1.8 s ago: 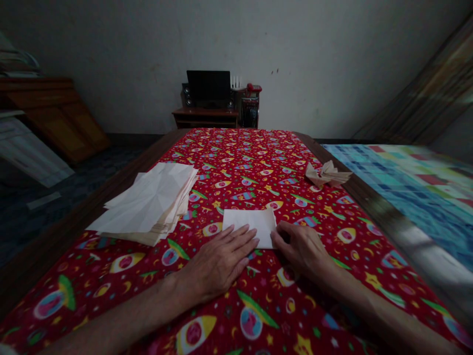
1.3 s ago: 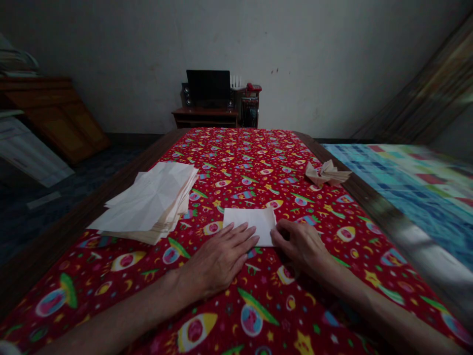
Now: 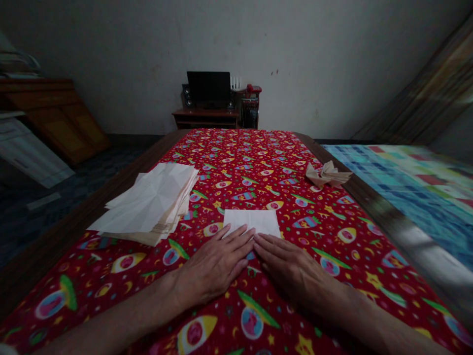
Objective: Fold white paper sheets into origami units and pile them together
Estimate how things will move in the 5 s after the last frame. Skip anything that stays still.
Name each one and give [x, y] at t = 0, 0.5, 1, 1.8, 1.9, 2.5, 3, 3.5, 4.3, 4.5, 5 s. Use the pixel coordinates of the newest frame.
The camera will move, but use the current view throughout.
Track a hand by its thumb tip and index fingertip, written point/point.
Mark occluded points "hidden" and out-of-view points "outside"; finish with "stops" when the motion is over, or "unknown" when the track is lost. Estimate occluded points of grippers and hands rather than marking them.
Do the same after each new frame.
small folded white paper sheet: [251, 224] [251, 229] [251, 228] [252, 216] [252, 216] [253, 216] [253, 220] [254, 214] stops
left hand: [245, 263]/[259, 244] [221, 266]/[238, 248] [216, 257]/[230, 250] [239, 239]/[245, 222] [231, 227]/[243, 215] [237, 223]/[243, 218] [236, 226]/[248, 224] [240, 226]/[248, 226] [242, 223]/[238, 231] [242, 216]/[236, 228] [242, 209]/[234, 219]
right hand: [270, 268]/[250, 249] [287, 269]/[272, 253] [283, 261]/[270, 253] [271, 230]/[260, 224] [275, 225]/[262, 217] [262, 229]/[257, 225] [266, 226]/[257, 230] [276, 225]/[271, 229] [274, 224]/[277, 231] [272, 219]/[275, 226] [272, 214]/[275, 220]

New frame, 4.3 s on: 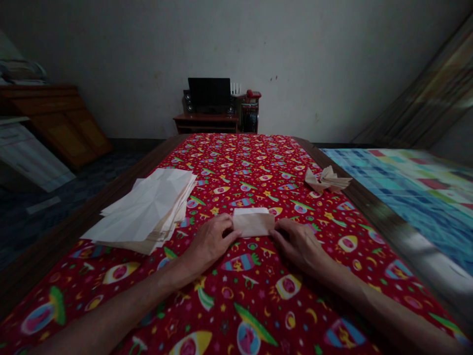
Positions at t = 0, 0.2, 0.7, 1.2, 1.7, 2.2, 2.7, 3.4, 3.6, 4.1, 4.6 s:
left hand: [240, 230]/[236, 238] [240, 223]/[234, 235] [240, 215]/[232, 225] [259, 244]/[267, 227] [257, 247]/[263, 230] [257, 246]/[263, 229] [241, 249]/[250, 232] [253, 241]/[256, 224] [247, 234]/[248, 217] [236, 237]/[242, 221] [242, 239]/[254, 221]
right hand: [273, 231]/[276, 238] [271, 226]/[274, 233] [271, 220]/[274, 226] [270, 220]/[275, 227] [271, 220]/[274, 225] [269, 235]/[260, 223] [274, 262]/[263, 235] [259, 245]/[253, 221] [263, 233]/[260, 213] [268, 224]/[271, 223] [273, 238]/[270, 241]

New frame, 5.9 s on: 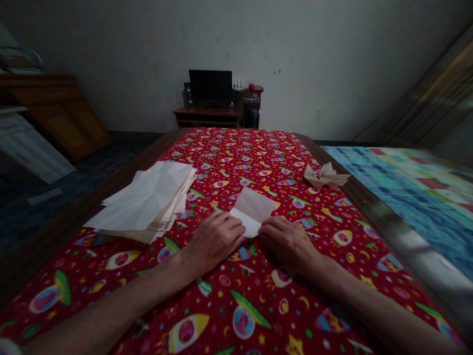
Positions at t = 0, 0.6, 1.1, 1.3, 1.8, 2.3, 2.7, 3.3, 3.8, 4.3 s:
left hand: [243, 236]/[243, 233] [242, 221]/[237, 227] [240, 221]/[236, 227] [241, 221]/[236, 227] [241, 221]/[236, 227] [240, 220]/[235, 227] [240, 220]/[235, 227] [239, 222]/[238, 210] [249, 238]/[261, 228] [246, 239]/[260, 226]
right hand: [262, 234]/[261, 237] [263, 224]/[263, 228] [264, 229]/[259, 232] [265, 239]/[257, 235] stops

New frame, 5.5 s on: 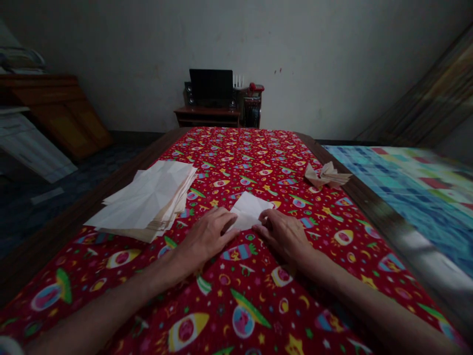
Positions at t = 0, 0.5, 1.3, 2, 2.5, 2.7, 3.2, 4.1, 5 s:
small folded white paper sheet: [249, 211] [249, 209] [249, 209] [248, 210] [247, 211] [250, 209] [250, 209] [259, 219] [255, 218]
left hand: [237, 229]/[236, 222] [238, 225]/[231, 227] [239, 238]/[248, 231] [222, 241]/[235, 233] [218, 238]/[228, 237] [231, 242]/[247, 233] [233, 238]/[242, 235] [242, 230]/[250, 228] [244, 228]/[252, 219]
right hand: [257, 225]/[262, 222] [258, 222]/[261, 225] [258, 222]/[262, 225] [262, 228]/[259, 230] [264, 232]/[264, 233] [266, 231]/[262, 234] [279, 211]/[271, 206] [275, 251]/[262, 235] [271, 235]/[263, 238]

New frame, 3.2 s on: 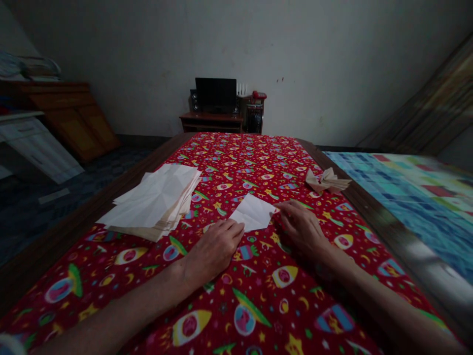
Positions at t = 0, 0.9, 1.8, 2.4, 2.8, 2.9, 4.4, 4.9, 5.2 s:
small folded white paper sheet: [252, 212] [261, 221] [257, 220] [252, 218] [252, 217] [252, 217] stops
left hand: [236, 239]/[245, 237] [244, 232]/[252, 231] [246, 230]/[254, 221] [248, 233]/[255, 222] [248, 234]/[256, 222] [248, 238]/[257, 225] [247, 247]/[260, 232] stops
right hand: [281, 214]/[273, 210] [276, 253]/[264, 237] [273, 237]/[265, 240] [261, 220]/[265, 225] [261, 221]/[267, 225] [261, 221]/[266, 225] [270, 245]/[259, 226] [280, 250]/[272, 227] [265, 253]/[257, 233]

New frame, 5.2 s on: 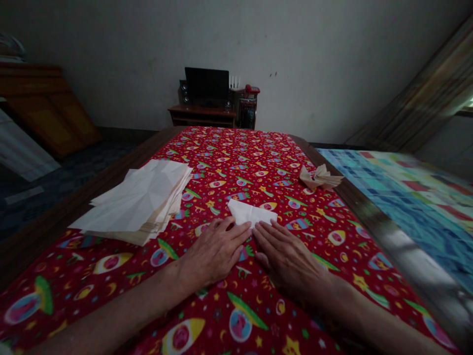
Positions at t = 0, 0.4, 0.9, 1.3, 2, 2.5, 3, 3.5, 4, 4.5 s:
left hand: [242, 247]/[254, 232] [241, 245]/[254, 229] [250, 221]/[245, 214] [240, 214]/[245, 198] [238, 214]/[241, 205] [238, 216]/[241, 205] [238, 214]/[241, 203] [238, 215]/[244, 202] stops
right hand: [261, 253]/[252, 232] [262, 250]/[256, 234] [260, 221]/[266, 215] [264, 221]/[270, 215] [264, 221]/[268, 214] [266, 220]/[275, 219] [268, 220]/[275, 219] [274, 223]/[277, 222] [272, 220]/[278, 221] [265, 222]/[270, 217]

